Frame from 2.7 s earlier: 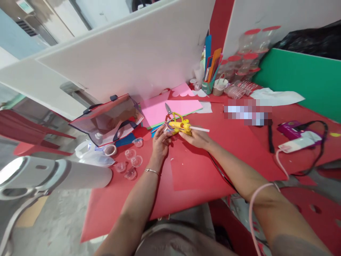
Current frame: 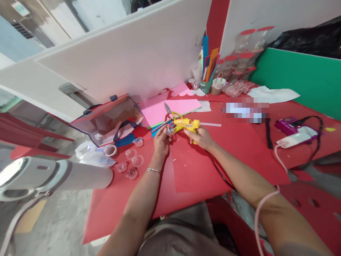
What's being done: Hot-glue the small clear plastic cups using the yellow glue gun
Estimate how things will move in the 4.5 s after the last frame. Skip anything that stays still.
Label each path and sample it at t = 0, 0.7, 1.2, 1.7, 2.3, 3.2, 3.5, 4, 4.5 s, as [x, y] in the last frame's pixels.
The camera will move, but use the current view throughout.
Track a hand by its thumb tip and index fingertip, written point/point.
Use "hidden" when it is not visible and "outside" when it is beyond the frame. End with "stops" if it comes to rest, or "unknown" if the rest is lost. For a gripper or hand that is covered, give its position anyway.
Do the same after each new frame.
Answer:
yellow hot glue gun: [188, 124] [185, 127] [184, 127] [184, 128] [184, 128] [183, 131] stops
right hand: [185, 130]/[190, 137] [184, 134]/[185, 139] [184, 134]/[184, 137] [184, 135]/[185, 138] [184, 135]/[185, 138] [182, 136]/[182, 133] stops

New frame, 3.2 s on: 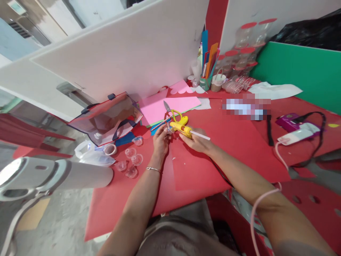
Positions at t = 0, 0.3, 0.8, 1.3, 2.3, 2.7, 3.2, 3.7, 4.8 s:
yellow hot glue gun: [182, 129] [182, 129] [181, 130] [181, 129] [183, 128] [183, 128] [186, 125] [192, 119] [183, 128]
right hand: [181, 134]/[182, 131] [181, 134]/[181, 130] [181, 135]/[181, 130] [181, 135]/[181, 132] [183, 136]/[183, 133] [183, 136]/[180, 132] [184, 131]/[185, 134] [188, 126]/[190, 131] [183, 136]/[184, 136]

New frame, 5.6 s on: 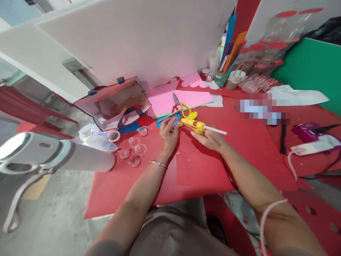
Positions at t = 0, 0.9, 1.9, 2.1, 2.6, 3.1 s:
left hand: [178, 123]/[177, 119] [177, 124]/[177, 119] [174, 125]/[174, 120] [173, 124]/[172, 118] [172, 124]/[169, 117] [170, 124]/[167, 118]

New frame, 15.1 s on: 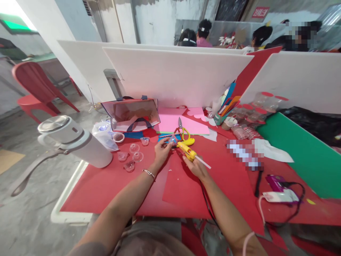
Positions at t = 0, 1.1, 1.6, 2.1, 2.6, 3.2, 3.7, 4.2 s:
yellow hot glue gun: [187, 151] [186, 152] [184, 153] [182, 158] [182, 161] [180, 161] [183, 162] [184, 165]
small clear plastic cup: [173, 142] [172, 140] [168, 141] [163, 141] stops
left hand: [174, 142]/[171, 139] [172, 143]/[169, 138] [167, 144]/[165, 139] [162, 144]/[160, 138] [161, 147]/[160, 138] [158, 144]/[156, 137] [161, 147]/[158, 138] [160, 146]/[158, 139]
right hand: [185, 156]/[186, 158] [183, 157]/[184, 158] [178, 158]/[180, 158] [173, 163]/[174, 161] [170, 167]/[171, 165] [169, 166]/[169, 164] [172, 167]/[172, 166] [172, 168]/[172, 166]

